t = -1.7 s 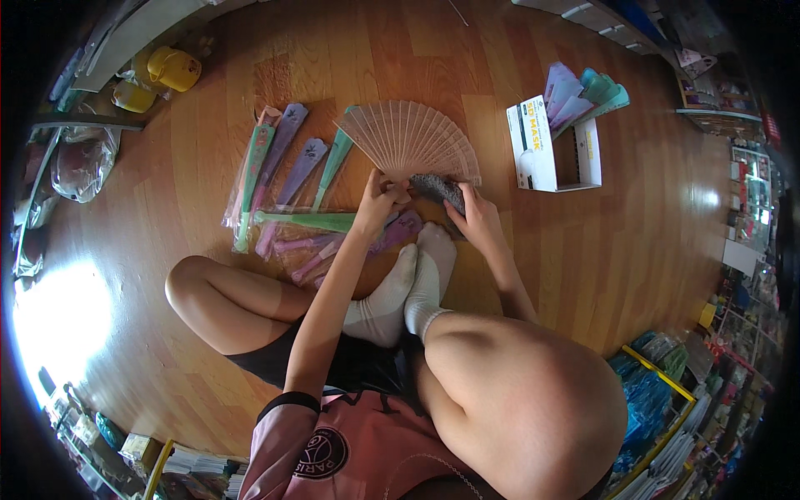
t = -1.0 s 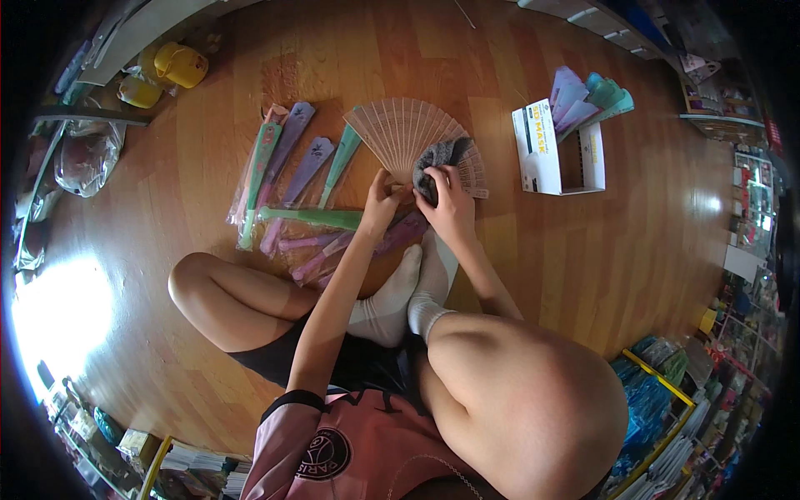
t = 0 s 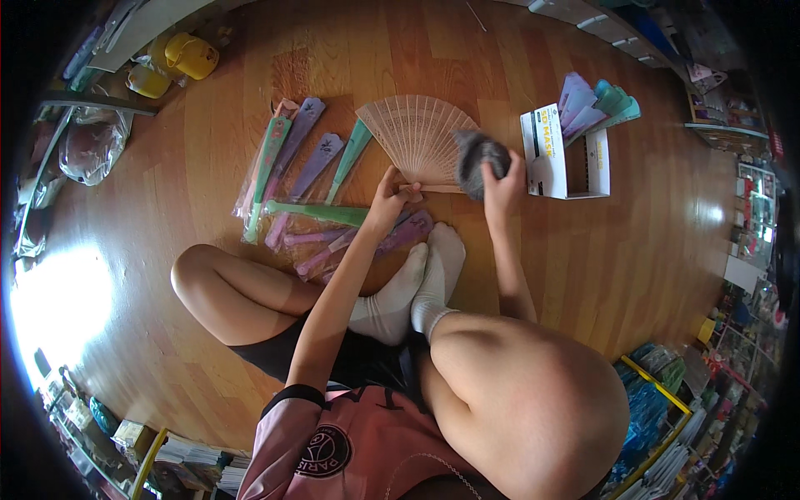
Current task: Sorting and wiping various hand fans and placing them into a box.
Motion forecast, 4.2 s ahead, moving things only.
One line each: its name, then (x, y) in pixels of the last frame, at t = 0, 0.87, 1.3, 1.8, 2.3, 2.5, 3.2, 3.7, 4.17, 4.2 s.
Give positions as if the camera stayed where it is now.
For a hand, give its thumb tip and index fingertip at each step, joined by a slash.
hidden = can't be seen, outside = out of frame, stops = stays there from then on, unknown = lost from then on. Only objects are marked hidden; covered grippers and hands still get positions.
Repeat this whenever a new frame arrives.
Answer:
wooden folding fan: (424, 140) (425, 129) (427, 129) (428, 150) (437, 147) (436, 138) (463, 142) (443, 160) (473, 145) (464, 140)
gray cloth: (478, 161) (439, 151) (414, 148) (439, 126) (457, 125) (391, 160) (387, 122) (432, 101) (422, 122) (413, 123)
right hand: (479, 164)/(501, 149) (451, 168)/(461, 147) (438, 158)/(441, 138) (446, 130)/(453, 117) (462, 123)/(470, 110) (418, 183)/(415, 165) (407, 120)/(408, 107) (438, 99)/(450, 85) (437, 138)/(447, 124) (427, 146)/(434, 132)

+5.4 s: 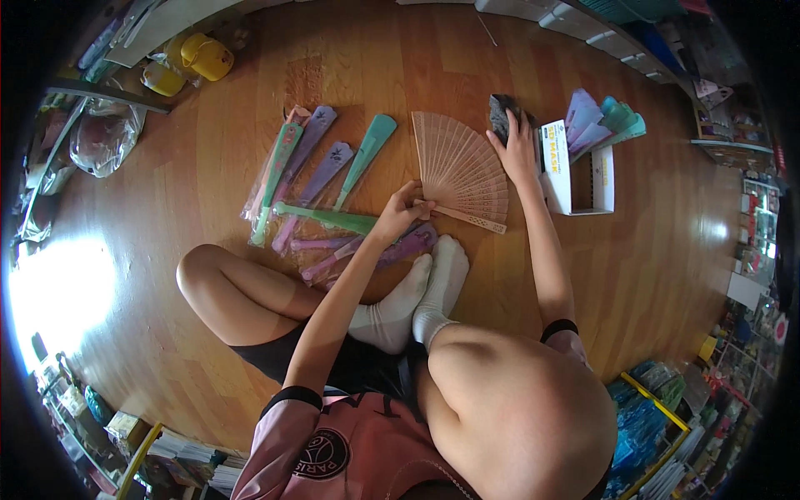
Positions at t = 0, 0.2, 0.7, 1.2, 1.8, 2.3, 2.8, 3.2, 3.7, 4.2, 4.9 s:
wooden folding fan: (460, 167) (464, 166) (451, 162) (469, 146) (446, 163) (443, 168) (440, 166) (444, 166) (447, 156) (434, 131) (555, 201)
gray cloth: (501, 115) (504, 98) (477, 114) (406, 152) (450, 124) (458, 135) (447, 127) (452, 125) (498, 111) (499, 224) (489, 217)
left hand: (433, 203)/(432, 184) (435, 202)/(434, 184) (431, 200)/(429, 184) (430, 200)/(428, 184) (429, 201)/(428, 183) (430, 202)/(428, 185) (427, 201)/(425, 184) (431, 201)/(428, 182) (425, 199)/(423, 182) (417, 181)/(419, 166) (461, 244)/(471, 204)
right hand: (490, 126)/(510, 104) (498, 110)/(513, 93) (461, 135)/(472, 120) (429, 148)/(431, 132) (448, 143)/(459, 123) (456, 151)/(472, 135) (458, 150)/(461, 141) (464, 137)/(481, 122) (507, 108)/(510, 103) (494, 223)/(515, 217) (540, 196)/(543, 196)

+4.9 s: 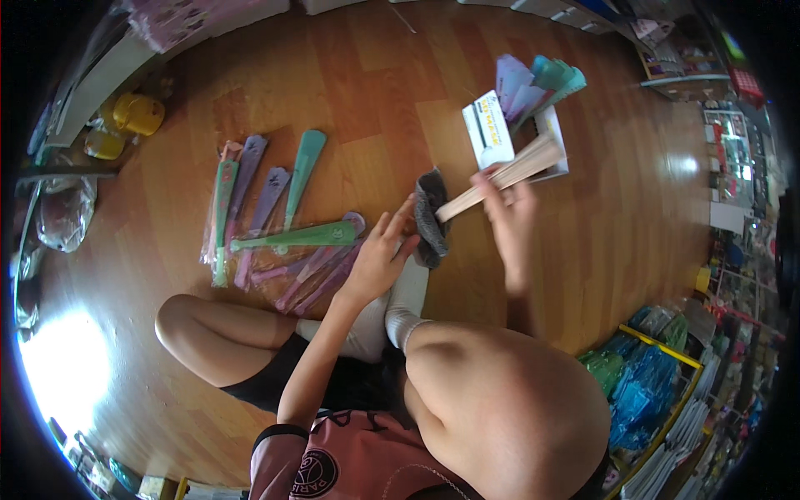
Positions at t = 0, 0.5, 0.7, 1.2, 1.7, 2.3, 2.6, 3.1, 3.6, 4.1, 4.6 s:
wooden folding fan: (502, 177) (559, 117) (534, 111) (521, 100) (519, 108) (516, 118) stops
gray cloth: (430, 219) (430, 219) (430, 219) (430, 219) (430, 219) (432, 202) (447, 198) (386, 160) (349, 200) (414, 148) (372, 195)
green fan in plastic sleeve: (300, 236) (300, 236) (300, 236) (300, 236) (300, 236) (305, 229) (328, 169) (368, 197) (369, 207) (376, 144) (403, 169)
left hand: (416, 241)/(417, 199) (512, 215)/(527, 196) (504, 203)/(524, 185) (486, 190)/(509, 174) (434, 203)/(446, 183) (287, 245)/(291, 217) (324, 200)/(329, 190) (365, 240)/(370, 232) (357, 254)/(365, 243) (357, 235)/(362, 214) (382, 252)/(389, 238)
right hand: (485, 176)/(490, 174) (531, 118)/(539, 118) (519, 114)/(529, 112) (510, 105)/(527, 102) (520, 120)/(537, 112) (426, 212)/(439, 183) (446, 184)/(449, 165) (405, 168)/(395, 150) (359, 211)/(357, 197) (440, 135)/(422, 130) (413, 146)/(389, 150)

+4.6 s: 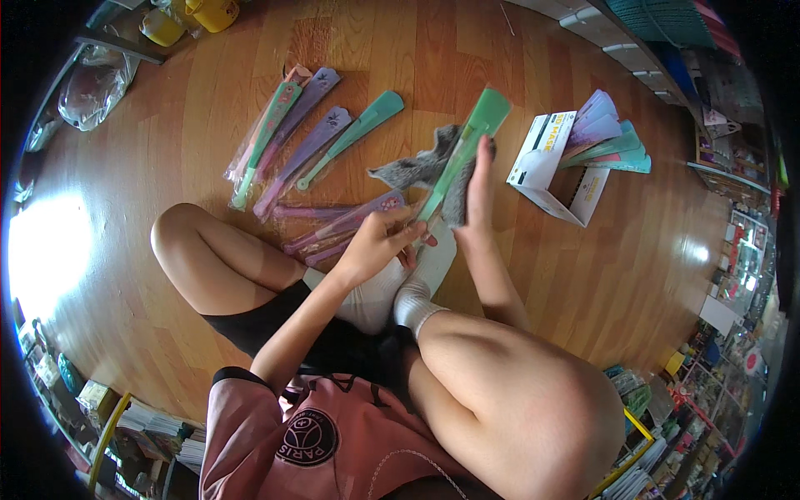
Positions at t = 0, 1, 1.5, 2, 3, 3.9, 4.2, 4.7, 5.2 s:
gray cloth: (435, 170) (442, 157) (457, 176) (464, 178) (450, 197) (496, 236) (505, 228) (502, 228) (517, 211)
green fan in plastic sleeve: (460, 156) (425, 191) (425, 135) (425, 199) (428, 231) (631, 187) (609, 172) (615, 166) (615, 166)
lavender and pink sleeved fan: (348, 221) (348, 221) (348, 221) (348, 221) (348, 221) (348, 221) (348, 221) (364, 217) (373, 214)
left hand: (424, 228)/(432, 217) (387, 200)/(382, 178) (412, 169)/(409, 158) (423, 196)/(426, 196) (426, 245)/(420, 231) (656, 163)/(655, 150) (633, 156)/(644, 154) (575, 162)/(584, 140) (335, 222)/(334, 198)
right hand: (489, 139)/(462, 133) (427, 200)/(432, 175) (441, 201)/(453, 173) (451, 219)/(452, 188) (508, 168)/(474, 163) (510, 229)/(491, 217) (515, 222)/(496, 212) (518, 225)/(499, 214) (547, 210)/(527, 191)

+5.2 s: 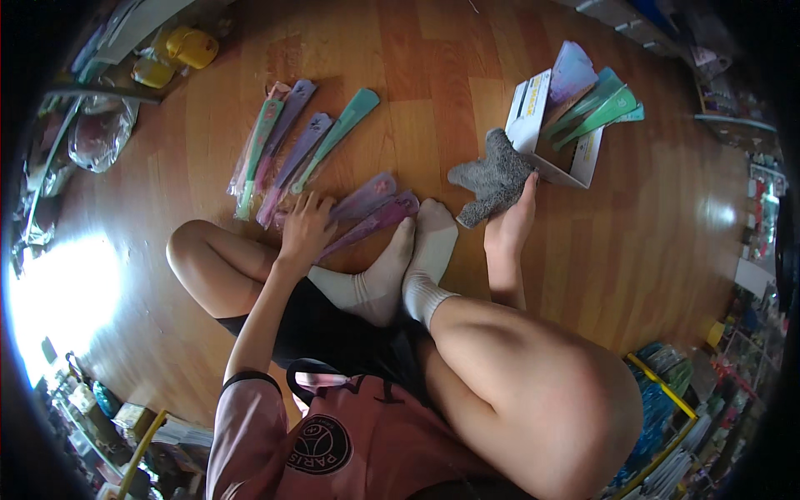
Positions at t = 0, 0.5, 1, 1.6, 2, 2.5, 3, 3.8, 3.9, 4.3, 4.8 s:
gray cloth: (494, 177) (401, 158) (517, 126) (447, 169) (414, 181) (430, 193) (456, 166) (520, 119) (515, 126) (417, 176) (521, 225)
lavender and pink sleeved fan: (354, 205) (458, 105) (441, 170) (464, 114) (407, 103) (378, 111) (387, 123) (424, 160) (421, 161) (452, 137) (502, 179)
left hand: (332, 222)/(327, 199) (403, 206)/(403, 177) (417, 200)/(418, 191) (428, 161)/(429, 128) (403, 118)/(415, 118) (372, 125)/(395, 116) (387, 158)/(410, 146) (408, 197)/(419, 199) (414, 200)/(413, 186) (415, 206)/(405, 173) (462, 222)/(466, 192)
right hand: (535, 176)/(515, 161) (396, 230)/(394, 177) (530, 113)/(518, 110) (439, 151)/(421, 124) (404, 181)/(396, 165) (427, 175)/(412, 185) (482, 153)/(463, 139) (557, 114)/(546, 98) (561, 123)/(551, 102) (427, 181)/(417, 145) (545, 166)/(536, 159)

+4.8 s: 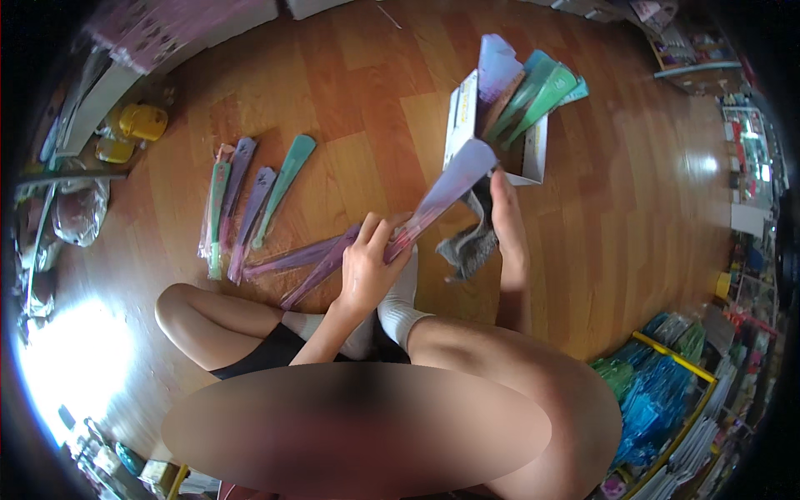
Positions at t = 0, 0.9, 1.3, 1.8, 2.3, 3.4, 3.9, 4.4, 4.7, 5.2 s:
gray cloth: (472, 237) (536, 184) (535, 185) (339, 212) (426, 142) (366, 193) (356, 255) (370, 242) (379, 236) (391, 240)
lavender and pink sleeved fan: (438, 197) (528, 105) stops
purple-pink sleeved fan: (325, 267) (330, 261) (339, 256) (393, 163) (374, 173) (409, 126) (329, 180) (382, 162) (427, 185) (373, 204)
left hand: (409, 247)/(406, 217) (320, 275)/(303, 245) (314, 282)/(304, 263) (355, 242)/(341, 225) (349, 233)/(333, 219) (363, 221)/(338, 190) (307, 204)/(310, 201) (360, 174)/(348, 160) (498, 121)/(491, 115) (420, 161)/(423, 150)
right hand: (485, 172)/(478, 165) (531, 107)/(552, 108) (570, 147)/(574, 146) (354, 201)/(337, 188) (448, 135)/(431, 116) (376, 192)/(349, 194) (358, 219)/(340, 230) (387, 208)/(364, 214) (401, 214)/(381, 213) (408, 219)/(383, 220)

